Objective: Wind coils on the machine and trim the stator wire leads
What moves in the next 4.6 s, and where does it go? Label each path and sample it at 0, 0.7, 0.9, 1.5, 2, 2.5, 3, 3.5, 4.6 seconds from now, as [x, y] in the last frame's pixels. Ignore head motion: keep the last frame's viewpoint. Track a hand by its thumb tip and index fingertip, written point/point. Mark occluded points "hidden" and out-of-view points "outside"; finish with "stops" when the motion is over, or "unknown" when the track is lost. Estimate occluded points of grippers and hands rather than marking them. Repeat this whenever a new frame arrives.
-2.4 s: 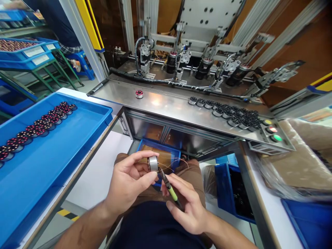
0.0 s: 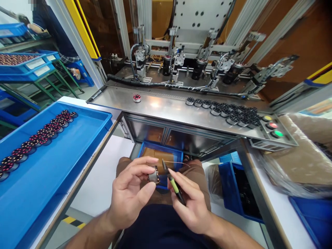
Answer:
wound stator with copper coils: [154, 175] [155, 172] [157, 173] [157, 172] [156, 172] [145, 167] [138, 170] [77, 168] [55, 146]
green and black cutting pliers: [173, 183] [184, 200] [181, 201] [179, 197] [185, 188] [190, 185] [187, 184] [187, 132] [157, 105]
left hand: [152, 183]/[154, 173] [152, 181]/[160, 171] [151, 180]/[158, 171] [149, 182]/[152, 171] [149, 180]/[155, 171] [144, 178]/[138, 153] [129, 178]/[131, 146] [74, 172]/[69, 154] [62, 144]/[58, 140]
right hand: [174, 194]/[167, 171] [192, 227]/[181, 188] [188, 228]/[176, 187] [188, 220]/[174, 183] [185, 208]/[179, 178] [193, 206]/[183, 177] [192, 204]/[182, 176] [184, 134]/[179, 116] [160, 108]/[162, 103]

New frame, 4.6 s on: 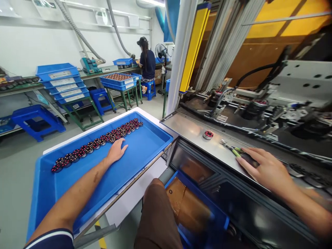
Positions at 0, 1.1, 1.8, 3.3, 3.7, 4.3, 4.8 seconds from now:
wound stator with red coils: [208, 135] [212, 135] outside outside outside outside outside
green and black cutting pliers: [237, 153] [248, 154] [259, 164] stops
left hand: [128, 144]/[126, 140] [222, 133]/[219, 128] outside outside outside outside outside
right hand: [241, 159]/[242, 152] [243, 155]/[245, 149] outside outside outside outside outside

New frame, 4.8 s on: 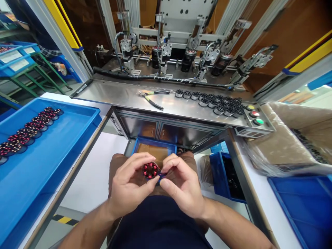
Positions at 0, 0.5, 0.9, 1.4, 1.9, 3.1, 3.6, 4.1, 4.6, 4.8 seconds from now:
wound stator with red coils: [150, 170] [151, 174] [153, 177] [148, 174] [150, 179] [150, 182] [155, 183] [151, 180] [157, 170] [157, 169]
left hand: [155, 178]/[154, 160] [153, 181]/[152, 164] [154, 183]/[157, 168] [153, 181]/[152, 164] [151, 186]/[153, 168] [155, 196]/[161, 174] [163, 200]/[165, 175] [160, 189]/[153, 170] [154, 188]/[156, 161] [147, 176]/[158, 163]
right hand: [160, 178]/[165, 174] [165, 168]/[166, 173] [166, 163]/[165, 170] [162, 177]/[163, 183] [163, 176]/[164, 183] [163, 209]/[160, 182] [168, 192]/[164, 194] [170, 183]/[164, 184] [170, 172]/[168, 177] [170, 171]/[168, 178]

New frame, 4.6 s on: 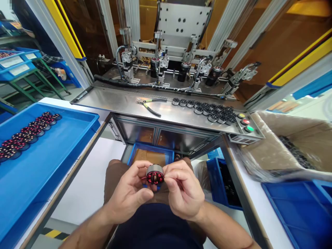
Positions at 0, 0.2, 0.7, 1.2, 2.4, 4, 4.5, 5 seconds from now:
wound stator with red coils: [155, 175] [155, 175] [156, 181] [157, 176] [155, 179] [149, 192] [132, 185] [141, 181]
left hand: [152, 193]/[154, 167] [145, 181]/[156, 169] [148, 193]/[142, 172] [154, 192]/[154, 175] [151, 190]/[150, 173] [132, 199]/[147, 179] [118, 230]/[128, 182] [133, 196]/[148, 181]
right hand: [167, 178]/[165, 182] [168, 177]/[165, 183] [168, 176]/[167, 183] [169, 178]/[166, 184] [163, 170]/[164, 180] unknown

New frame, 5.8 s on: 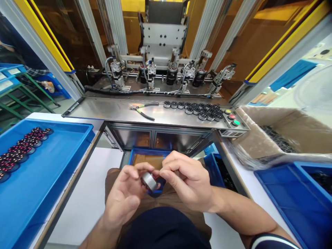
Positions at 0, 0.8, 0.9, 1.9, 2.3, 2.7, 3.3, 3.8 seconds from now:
wound stator with red coils: [149, 181] [157, 186] [160, 182] [154, 174] [159, 183] [156, 181] [154, 183] [159, 190]
left hand: [137, 197]/[138, 178] [158, 201]/[150, 176] [161, 197]/[152, 175] [155, 189]/[148, 179] [155, 204]/[147, 166] [158, 192]/[157, 171] [156, 192]/[156, 175] [156, 200]/[159, 182]
right hand: [163, 172]/[162, 181] [172, 172]/[173, 183] [173, 173]/[173, 184] [174, 178]/[156, 189] [158, 197]/[158, 176] [164, 197]/[164, 179] [171, 183]/[172, 182] [169, 181]/[168, 184]

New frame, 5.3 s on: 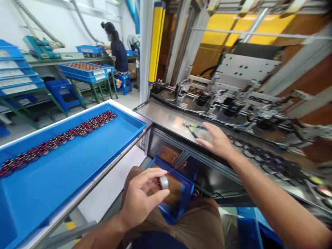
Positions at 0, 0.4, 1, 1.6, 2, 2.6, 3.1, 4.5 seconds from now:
wound stator with red coils: [163, 183] [163, 175] [177, 180] [199, 196] [200, 197] [202, 202] [201, 203] [198, 201]
green and black cutting pliers: [194, 130] [194, 128] [228, 155] [214, 230] [212, 230] [214, 235] [213, 234] [222, 227]
left hand: [165, 192]/[164, 176] [163, 182]/[160, 167] [177, 188]/[176, 171] [201, 204]/[201, 187] [202, 205]/[203, 189] [197, 203]/[205, 198] [195, 208]/[206, 200] [187, 206]/[201, 189]
right hand: [196, 139]/[200, 126] [193, 139]/[197, 125] [235, 169]/[214, 156] outside/[211, 213] [207, 248]/[207, 214] outside/[213, 216] outside/[211, 215] [218, 245]/[214, 209]

